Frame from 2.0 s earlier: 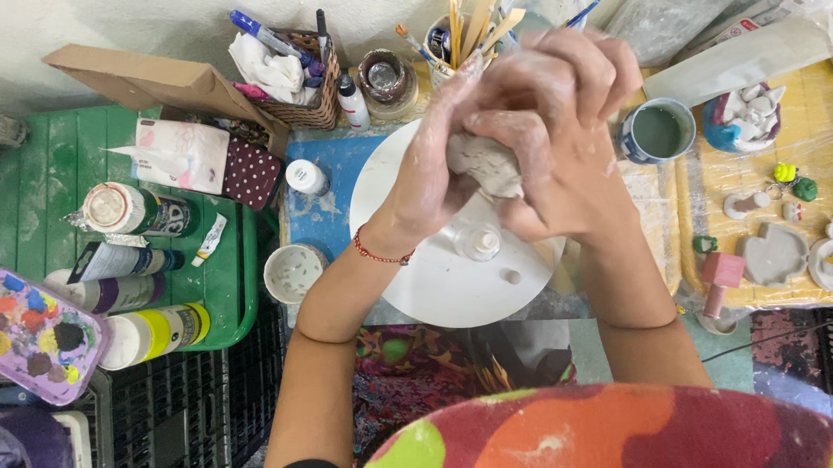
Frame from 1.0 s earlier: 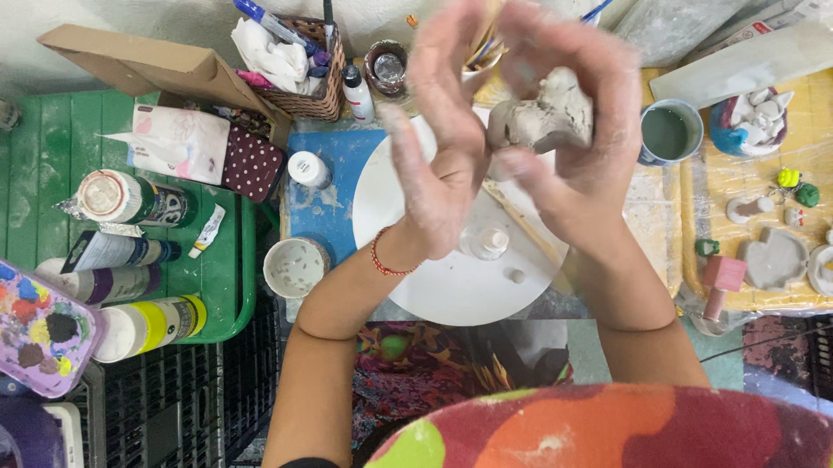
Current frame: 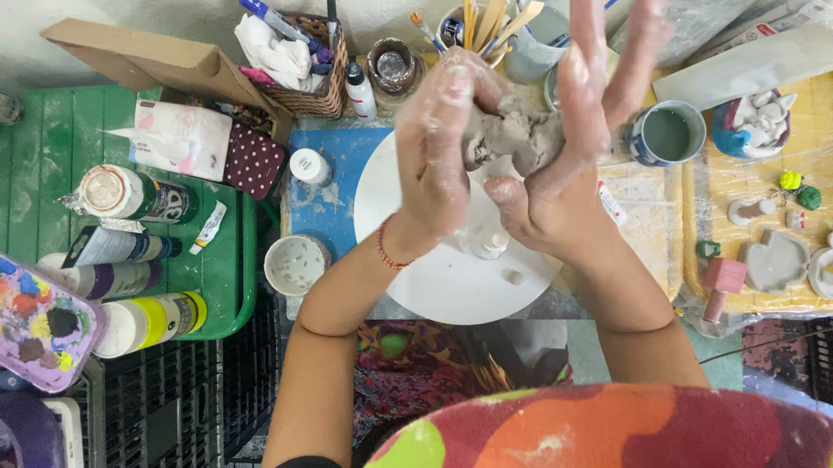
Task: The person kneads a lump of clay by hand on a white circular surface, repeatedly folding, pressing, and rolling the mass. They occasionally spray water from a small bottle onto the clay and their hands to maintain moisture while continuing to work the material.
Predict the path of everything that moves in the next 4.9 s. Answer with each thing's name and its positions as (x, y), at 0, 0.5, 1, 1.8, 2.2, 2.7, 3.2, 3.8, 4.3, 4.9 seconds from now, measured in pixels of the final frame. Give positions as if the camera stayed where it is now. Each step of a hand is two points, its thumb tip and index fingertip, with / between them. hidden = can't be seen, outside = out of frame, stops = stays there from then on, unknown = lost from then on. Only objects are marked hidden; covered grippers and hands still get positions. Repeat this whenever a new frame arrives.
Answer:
lump of gray clay: (513, 137) (523, 136) (518, 156) (507, 156) (449, 132) (404, 140) (420, 154) (408, 130) (406, 150) (405, 125)
small clear spray bottle: (487, 241) (487, 241) (487, 241) (487, 241) (487, 241) (463, 246) (519, 248) (536, 170) (519, 193) (515, 190)
left hand: (450, 82)/(492, 109) (471, 80)/(510, 64) (487, 117)/(548, 79) (477, 83)/(550, 141) (369, 51)/(476, 117) (368, 58)/(412, 122) (390, 65)/(427, 118) (346, 28)/(400, 94) (352, 38)/(379, 119) (358, 31)/(391, 87)
right hand: (500, 174)/(572, 64) (619, 136)/(555, 61) (590, 121)/(505, 93) (617, 190)/(632, 86) (528, 277)/(540, 193) (465, 284)/(447, 231) (560, 285)/(522, 214) (547, 199)/(561, 63) (457, 205)/(475, 178) (464, 189)/(467, 177)

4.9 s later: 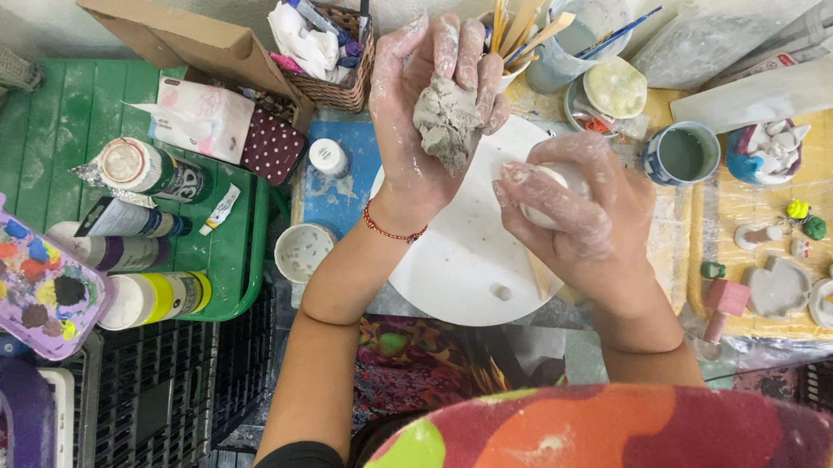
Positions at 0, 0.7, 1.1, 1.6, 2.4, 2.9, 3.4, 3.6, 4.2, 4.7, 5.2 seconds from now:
lump of gray clay: (448, 122) (437, 117) (438, 114) (450, 126) (430, 105) (440, 100) (440, 98) (462, 109) (553, 151) (546, 133) (556, 164)
small clear spray bottle: (554, 195) (567, 181) (568, 183) (581, 185) (577, 188) (487, 217) stops
left hand: (413, 25)/(439, 84) (404, 27)/(424, 81) (406, 27)/(423, 69) (401, 38)/(429, 97) (373, 32)/(423, 51) (418, 30)/(438, 10) (419, 49)/(440, 19) (442, 60)/(459, 40) (530, 137)/(532, 70) (559, 133)/(542, 86) (567, 145)/(548, 131)
right hand: (498, 191)/(507, 178) (515, 173)/(518, 159) (512, 180)/(513, 170) (524, 169)/(556, 175) (516, 172)/(537, 171) (487, 248)/(480, 189) (479, 262)/(467, 206) (499, 226)/(521, 151) (520, 189)/(577, 114) (548, 225)/(600, 84) (569, 184)/(586, 139)

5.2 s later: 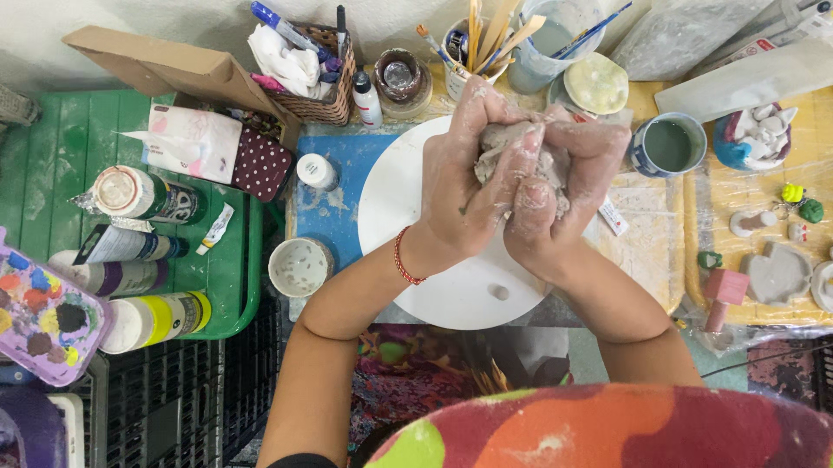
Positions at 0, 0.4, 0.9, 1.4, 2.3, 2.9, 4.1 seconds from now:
lump of gray clay: (523, 162) (510, 154) (508, 160) (542, 139) (518, 141) (498, 132) (539, 149)
left hand: (528, 143)/(512, 131) (521, 123)/(509, 134) (501, 120)/(484, 144) (462, 98)/(516, 90) (499, 139)/(538, 77) (486, 86)/(518, 127) (523, 145)/(544, 137)
right hand: (538, 181)/(555, 136) (541, 145)/(545, 139) (553, 134)/(553, 134) (657, 106)/(641, 91) (517, 217)/(539, 99) (655, 172)/(619, 115) (489, 154)/(621, 17)

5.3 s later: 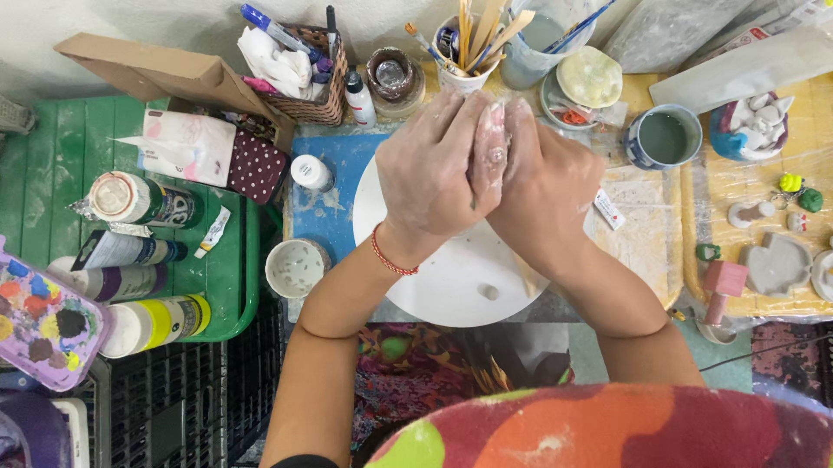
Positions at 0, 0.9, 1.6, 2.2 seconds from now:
lump of gray clay: hidden (512, 139) (469, 138) (459, 172)
left hand: (498, 129)/(479, 95) (479, 120)/(492, 97) (426, 109)/(498, 56) (401, 116)/(473, 139)
right hand: (479, 136)/(506, 107) (505, 154)/(518, 140) (500, 153)/(494, 77) (521, 241)/(505, 127)

